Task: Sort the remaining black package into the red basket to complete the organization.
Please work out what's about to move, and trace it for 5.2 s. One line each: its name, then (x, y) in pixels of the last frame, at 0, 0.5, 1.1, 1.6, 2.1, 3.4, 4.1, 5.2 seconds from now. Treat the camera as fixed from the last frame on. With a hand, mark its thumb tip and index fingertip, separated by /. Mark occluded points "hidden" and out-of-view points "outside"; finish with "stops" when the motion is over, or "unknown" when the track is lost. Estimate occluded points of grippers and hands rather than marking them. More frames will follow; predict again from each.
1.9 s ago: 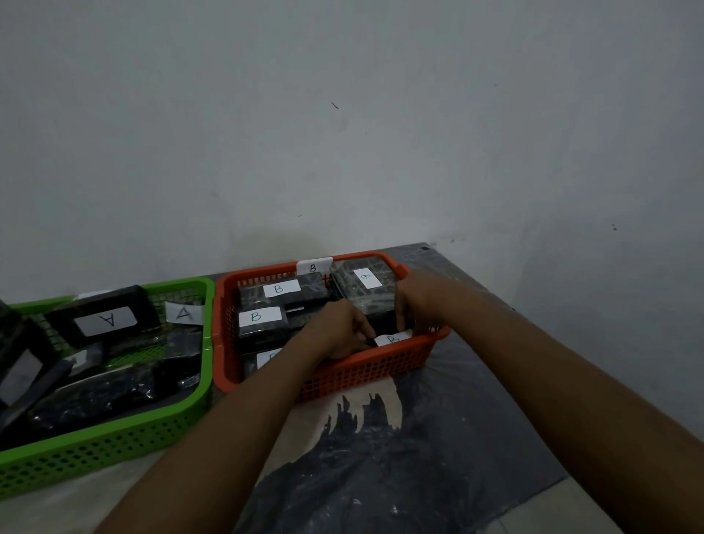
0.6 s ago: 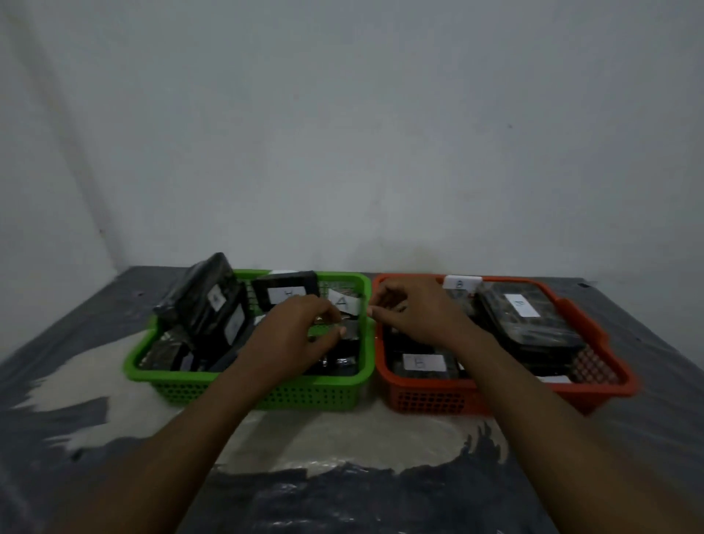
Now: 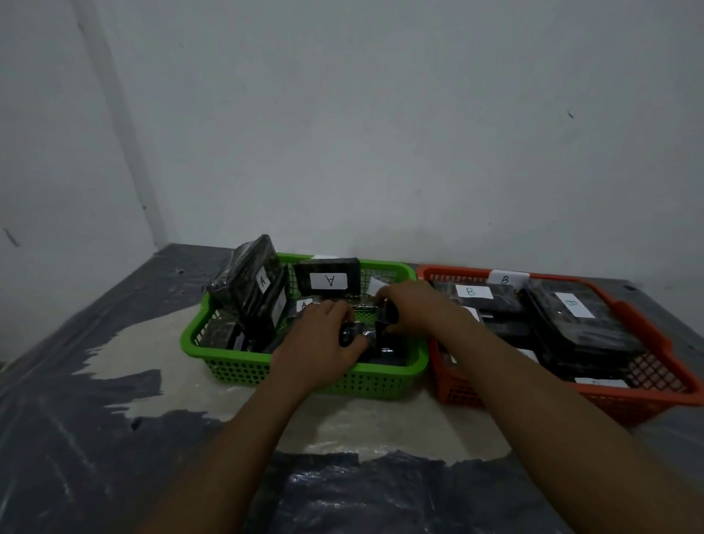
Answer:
small black cube package labeled A: (387, 326) (388, 298) (375, 287) (382, 288) (386, 315) hidden (385, 320) (385, 320)
slim dark package labeled B: hidden hidden hidden hidden hidden hidden (350, 294) (373, 239)
left hand: (366, 332)/(352, 324) (378, 316)/(376, 280) (362, 273)/(368, 269) (371, 303)/(371, 278) (379, 328)/(365, 317) (363, 320)/(355, 327) (328, 293)/(338, 271) (369, 252)/(366, 234)
right hand: (385, 330)/(375, 300) (399, 319)/(396, 281) (387, 283)/(385, 270) (390, 309)/(389, 284) (403, 313)/(391, 300) (351, 298)/(350, 291) (355, 281)/(343, 275) (367, 281)/(388, 250)

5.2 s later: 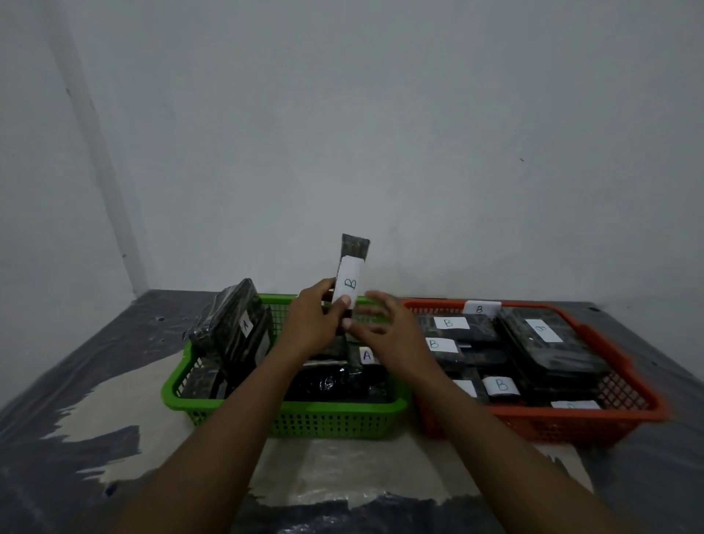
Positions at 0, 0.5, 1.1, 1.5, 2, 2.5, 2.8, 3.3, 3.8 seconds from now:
slim dark package labeled B: (350, 280) (415, 304) (469, 309) (474, 338) (482, 381) (468, 377) (467, 376) hidden hidden
left hand: (347, 293)/(344, 276) (404, 317)/(404, 286) (438, 314)/(442, 302) (449, 346)/(448, 324) (458, 385)/(451, 368) (432, 369)/(436, 358) (434, 372)/(436, 357) (377, 361)/(374, 353) (314, 383)/(307, 404)
right hand: (346, 321)/(365, 290) (444, 317)/(433, 283) (493, 322)/(485, 298) (500, 354)/(492, 329) (511, 397)/(495, 371) (495, 391)/(482, 366) (491, 389)/(479, 362) (406, 358)/(405, 355) (359, 389)/(357, 361)

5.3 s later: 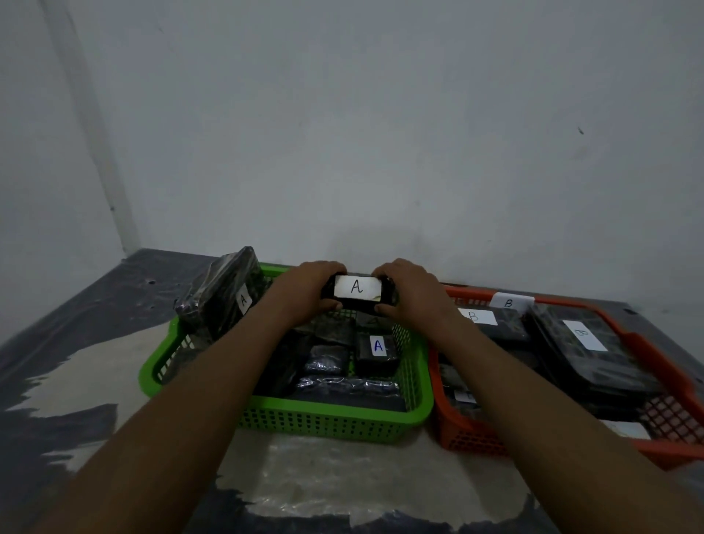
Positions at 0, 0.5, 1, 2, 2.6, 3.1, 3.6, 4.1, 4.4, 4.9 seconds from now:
wide flat black package labeled A: (330, 328) (330, 328) (315, 324) (323, 286) (314, 304) (308, 311) stops
shiny oblong black package labeled A: (359, 288) (345, 297) (350, 299) (353, 327) stops
small square black package labeled A: (327, 360) (327, 360) (327, 360) (327, 360) (327, 360) (327, 360) (323, 355) (348, 331) (356, 314) (354, 307)
left hand: (340, 304)/(345, 271) (289, 315)/(301, 283) (285, 324)/(297, 310) (298, 309)/(318, 259) (308, 326)/(325, 287) (309, 326)/(305, 312) (313, 361)/(303, 333) (342, 357)/(343, 306) (343, 317)/(355, 314) (344, 293)/(360, 305)
right hand: (375, 308)/(374, 276) (364, 310)/(366, 283) (360, 320)/(371, 281) (356, 264)/(345, 266) (327, 318)/(333, 285) (329, 337)/(332, 326) (331, 370)/(322, 335) (361, 352)/(350, 311) (358, 309)/(351, 293) (369, 276)/(362, 301)

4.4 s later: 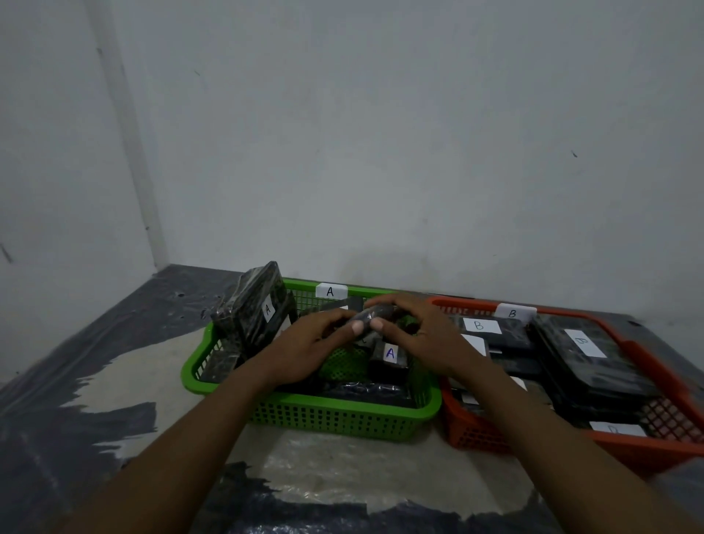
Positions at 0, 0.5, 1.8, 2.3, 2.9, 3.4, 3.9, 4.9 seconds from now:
small square black package labeled A: (372, 320) (371, 312) (350, 342) (340, 357) stops
long plastic-wrapped package labeled B: (366, 392) (366, 392) (366, 392) (366, 392) (366, 392) (361, 360) (372, 346) (402, 314)
left hand: (361, 322)/(371, 321) (363, 300)/(376, 311) (342, 357)/(352, 325) (338, 366)/(333, 344) (330, 366)/(327, 352) (349, 350)/(344, 343) (327, 346)/(330, 335) (388, 312)/(388, 325)
right hand: (373, 315)/(367, 302) (384, 286)/(377, 307) (351, 356)/(367, 330) (342, 371)/(347, 340) (377, 382)/(372, 370) (384, 348)/(381, 339) (390, 363)/(392, 337) (411, 352)/(429, 305)

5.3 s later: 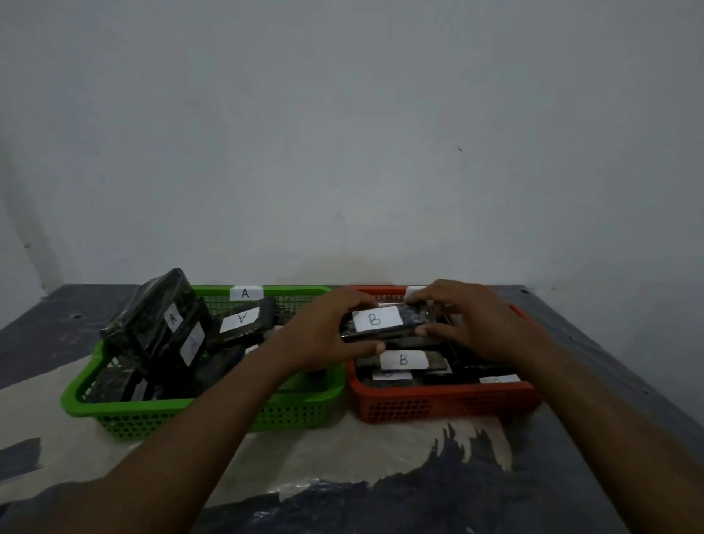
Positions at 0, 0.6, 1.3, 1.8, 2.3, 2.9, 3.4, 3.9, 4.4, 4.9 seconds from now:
long plastic-wrapped package labeled B: (383, 320) (404, 371) stops
long matte black package labeled B: hidden hidden hidden hidden hidden (259, 373) (257, 310) (268, 332) (342, 302) (396, 292)
left hand: (381, 341)/(379, 304) (385, 376)/(397, 354) (357, 360)/(362, 343) (241, 379)/(234, 398) (239, 374)/(235, 379) (234, 351)/(236, 349) (247, 312)/(256, 310) (263, 334)/(261, 311) (327, 322)/(314, 284) (377, 305)/(374, 282)
right hand: (417, 330)/(405, 296) (444, 377)/(429, 353) (397, 354)/(408, 347) (280, 386)/(271, 376) (266, 379)/(285, 393) (267, 343)/(274, 372) (267, 311)/(268, 298) (284, 303)/(299, 290) (376, 295)/(384, 270) (420, 300)/(414, 272)

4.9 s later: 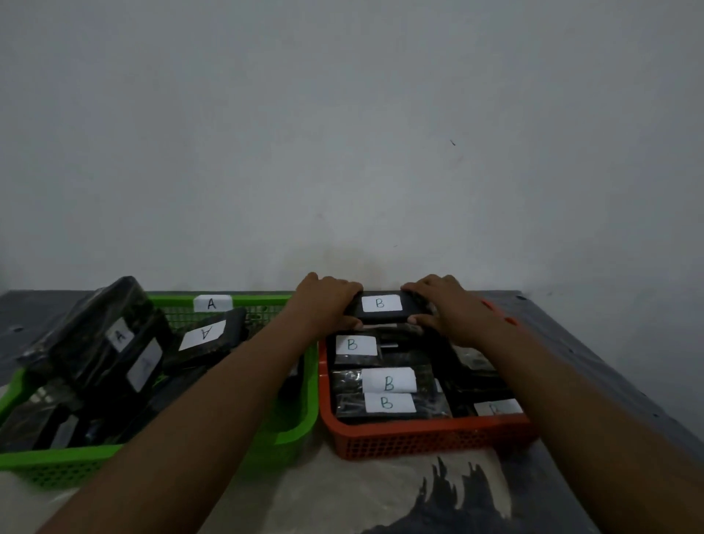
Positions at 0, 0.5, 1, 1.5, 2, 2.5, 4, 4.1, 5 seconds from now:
long matte black package labeled B: (383, 305) (376, 309) (365, 313) stops
long flat black package labeled A: hidden hidden hidden (148, 410) (136, 413) (104, 389) (229, 422) (224, 424) (229, 428)
left hand: (361, 320)/(358, 292) (363, 311)/(355, 295) (340, 309)/(333, 288) (89, 406)/(84, 415) (78, 426)/(71, 447) (105, 382)/(101, 375) (224, 404)/(201, 415) (220, 405)/(198, 421) (212, 390)/(197, 364)
right hand: (409, 313)/(403, 281) (398, 319)/(390, 292) (374, 309)/(371, 285) (184, 385)/(184, 378) (176, 404)/(153, 391) (156, 348)/(147, 319) (281, 352)/(286, 333) (279, 354)/(286, 333) (297, 337)/(285, 337)

